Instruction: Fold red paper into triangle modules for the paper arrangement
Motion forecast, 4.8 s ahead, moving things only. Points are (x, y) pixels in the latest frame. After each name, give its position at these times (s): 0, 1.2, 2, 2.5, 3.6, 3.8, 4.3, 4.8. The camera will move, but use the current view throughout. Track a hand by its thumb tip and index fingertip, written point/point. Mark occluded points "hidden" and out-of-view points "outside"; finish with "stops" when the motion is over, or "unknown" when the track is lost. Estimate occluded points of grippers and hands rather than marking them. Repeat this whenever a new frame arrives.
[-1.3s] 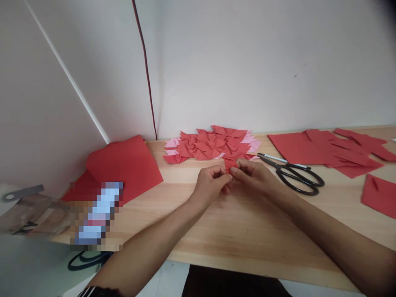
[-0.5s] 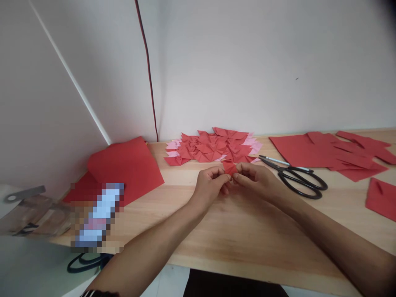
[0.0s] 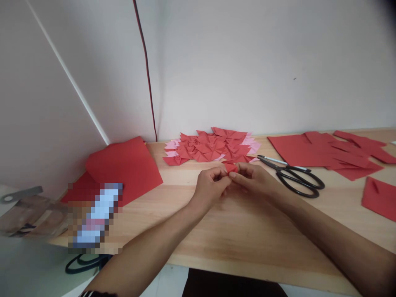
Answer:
left hand: (231, 178)/(228, 184) (230, 173)/(228, 180) (231, 173)/(228, 175) (228, 170)/(223, 175) (226, 171)/(225, 173) stops
right hand: (229, 174)/(235, 180) (232, 170)/(234, 180) (232, 169)/(235, 176) (233, 168)/(234, 166) (232, 171)/(227, 167) (232, 171)/(225, 167) (234, 172)/(227, 170) (235, 172)/(230, 170)

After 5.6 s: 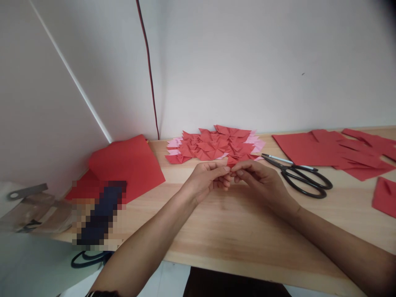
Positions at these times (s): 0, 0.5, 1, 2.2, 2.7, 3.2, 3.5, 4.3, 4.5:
right hand: (238, 172)/(233, 171) (242, 164)/(239, 172) (232, 175)/(235, 179) (233, 175)/(237, 181) (232, 177)/(237, 182) (232, 176)/(236, 182) stops

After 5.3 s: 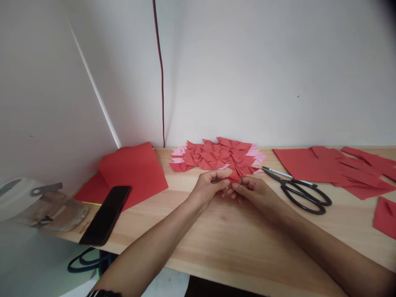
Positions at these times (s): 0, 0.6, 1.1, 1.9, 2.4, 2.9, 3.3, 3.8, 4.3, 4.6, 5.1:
small folded red paper module: (235, 177) (233, 175) (232, 174) (229, 173) (227, 173) (223, 178) (223, 178) (225, 177) (226, 180) (228, 181) (231, 182)
left hand: (233, 181)/(227, 183) (228, 179)/(225, 177) (227, 179)/(218, 173) (215, 174)/(216, 172) (208, 173)/(213, 170) (208, 174)/(213, 171) (207, 175)/(212, 172) (207, 176)/(213, 173) (208, 180)/(213, 176) (214, 177)/(216, 171) (233, 190)/(228, 181)
right hand: (231, 184)/(231, 192) (238, 179)/(235, 180) (241, 177)/(237, 173) (245, 174)/(242, 170) (247, 174)/(243, 170) (243, 177)/(242, 176) (238, 186)/(239, 186) (248, 178)/(250, 184) (249, 178)/(249, 183) (254, 177)/(247, 177) (252, 174)/(244, 173)

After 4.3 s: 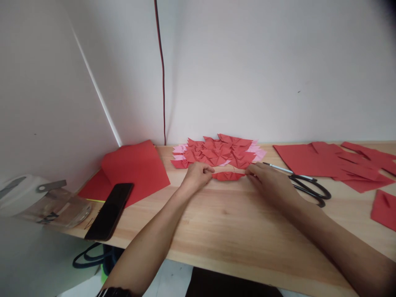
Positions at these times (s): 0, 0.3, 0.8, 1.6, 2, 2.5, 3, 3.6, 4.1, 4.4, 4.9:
small folded red paper module: (228, 176) (229, 177) (232, 178) (235, 183) (240, 187) (244, 191) (242, 191) (244, 193) (240, 195) stops
white pen with black ends: (290, 172) (290, 172) (290, 172) (290, 171) (278, 166) (279, 176) (282, 186) (288, 185) (288, 194) stops
left hand: (210, 176)/(215, 172) (216, 173)/(218, 167) (234, 185)/(230, 176) (235, 189)/(234, 182) (241, 194)/(239, 185) (247, 202)/(242, 188) (245, 200)/(243, 189) (247, 201)/(245, 193) (246, 200)/(240, 193) stops
right hand: (250, 173)/(251, 178) (256, 173)/(248, 172) (253, 170)/(245, 169) (281, 166)/(282, 169) (272, 154)/(268, 145) (264, 168)/(258, 177) (261, 176)/(247, 181) (253, 182)/(256, 191) (251, 189)/(251, 195) stops

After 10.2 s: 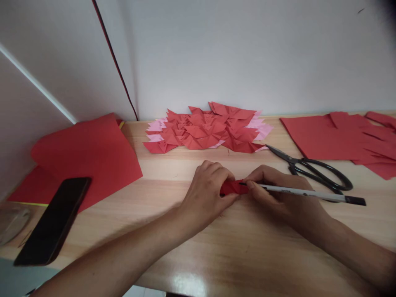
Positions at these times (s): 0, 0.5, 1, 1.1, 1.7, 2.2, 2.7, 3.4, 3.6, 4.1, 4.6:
small folded red paper module: (233, 187) (233, 187) (233, 188) (233, 188) (235, 185) (234, 185) (234, 185) (237, 184) (238, 181) (236, 173) (235, 170)
white pen with black ends: (301, 191) (302, 192) (301, 192) (301, 192) (310, 188) (301, 189) (300, 189) (325, 194) (293, 187) (284, 188) (285, 182)
left hand: (239, 194)/(234, 186) (239, 194)/(234, 186) (238, 194)/(234, 185) (239, 194)/(233, 185) (239, 192)/(233, 184) (240, 192)/(235, 184) (240, 192)/(235, 184) (239, 192)/(235, 183) (238, 188)/(235, 179) (238, 183)/(233, 171) (232, 180)/(230, 165)
right hand: (250, 184)/(251, 189) (251, 184)/(251, 189) (252, 185)/(251, 191) (251, 185)/(251, 190) (255, 180)/(255, 187) (252, 182)/(251, 188) (250, 182)/(250, 188) (261, 175)/(256, 176) (261, 169)/(253, 162) (255, 174)/(249, 166) (256, 171)/(253, 161)

